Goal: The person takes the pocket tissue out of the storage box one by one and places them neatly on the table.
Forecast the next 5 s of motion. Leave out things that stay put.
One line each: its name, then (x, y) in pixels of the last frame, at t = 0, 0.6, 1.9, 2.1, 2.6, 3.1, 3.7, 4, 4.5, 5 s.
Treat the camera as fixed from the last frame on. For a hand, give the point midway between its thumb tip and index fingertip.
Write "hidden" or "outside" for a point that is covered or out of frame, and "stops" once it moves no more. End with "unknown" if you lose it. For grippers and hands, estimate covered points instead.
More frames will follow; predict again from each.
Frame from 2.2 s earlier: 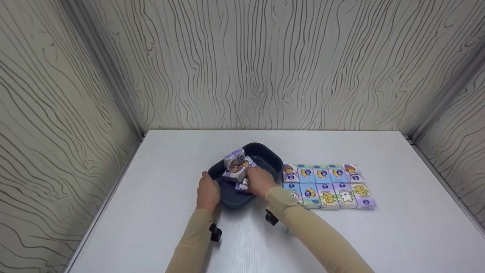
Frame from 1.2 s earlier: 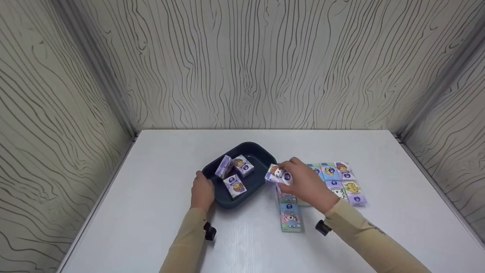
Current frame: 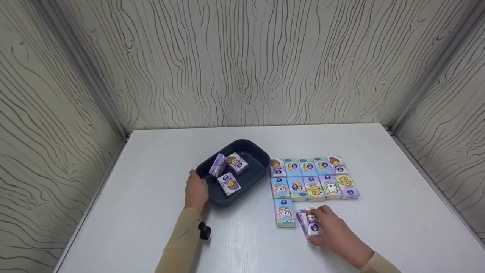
purple tissue pack with white-faced cartoon girl: (309, 222) (303, 213) stops
purple tissue pack with orange cartoon character: (229, 184) (229, 184) (229, 184) (229, 183) (227, 181) (227, 178) (256, 168) (289, 180) (326, 203) (324, 214)
right hand: (314, 232) (314, 223) (252, 182) (240, 184) (234, 191) (236, 189) (263, 176) (295, 189) (332, 212) (333, 227)

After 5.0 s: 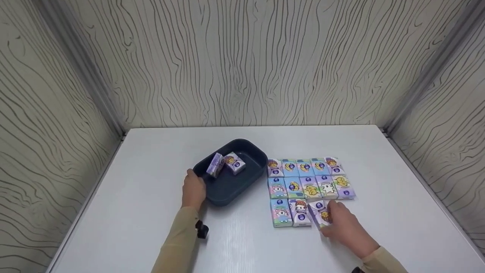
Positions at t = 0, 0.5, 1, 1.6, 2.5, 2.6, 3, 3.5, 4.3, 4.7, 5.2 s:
purple tissue pack with orange cartoon girl: (234, 163) (234, 163) (234, 163) (234, 163) (231, 161) (231, 161) (232, 161) (239, 155) (282, 172) (308, 184) (333, 195)
right hand: (329, 227) (327, 225) (321, 214) (264, 176) (238, 173) (239, 174) (241, 174) (248, 165) (288, 181) (313, 193) (339, 205)

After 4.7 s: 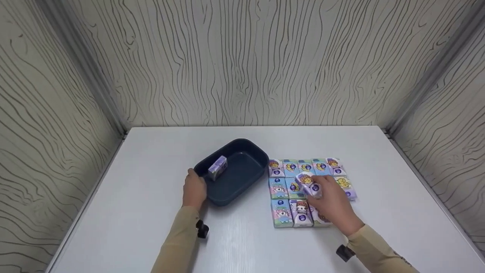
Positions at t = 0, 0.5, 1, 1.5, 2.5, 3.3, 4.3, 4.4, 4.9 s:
purple tissue pack with orange cartoon girl: (309, 184) (334, 196) (343, 217) (337, 211) stops
purple tissue pack with yellow cartoon character: (217, 168) (217, 168) (217, 168) (217, 168) (217, 168) (215, 168) (222, 166) (224, 165) (238, 160)
right hand: (315, 194) (340, 206) (351, 229) (342, 223) (270, 184) (222, 175) (234, 172) (236, 171) (249, 170)

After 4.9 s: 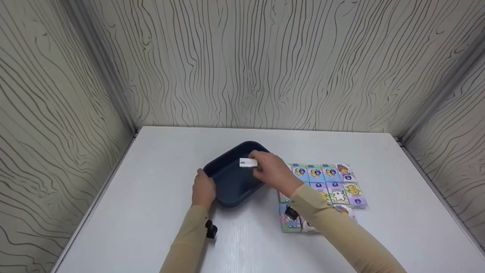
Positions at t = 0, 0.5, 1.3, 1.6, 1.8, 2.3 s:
purple tissue pack with yellow cartoon character: (249, 162) (283, 175) (381, 221) (376, 229) (371, 228) (364, 221)
right hand: (258, 172) (290, 184) (388, 230) (385, 242) (378, 241) (373, 239)

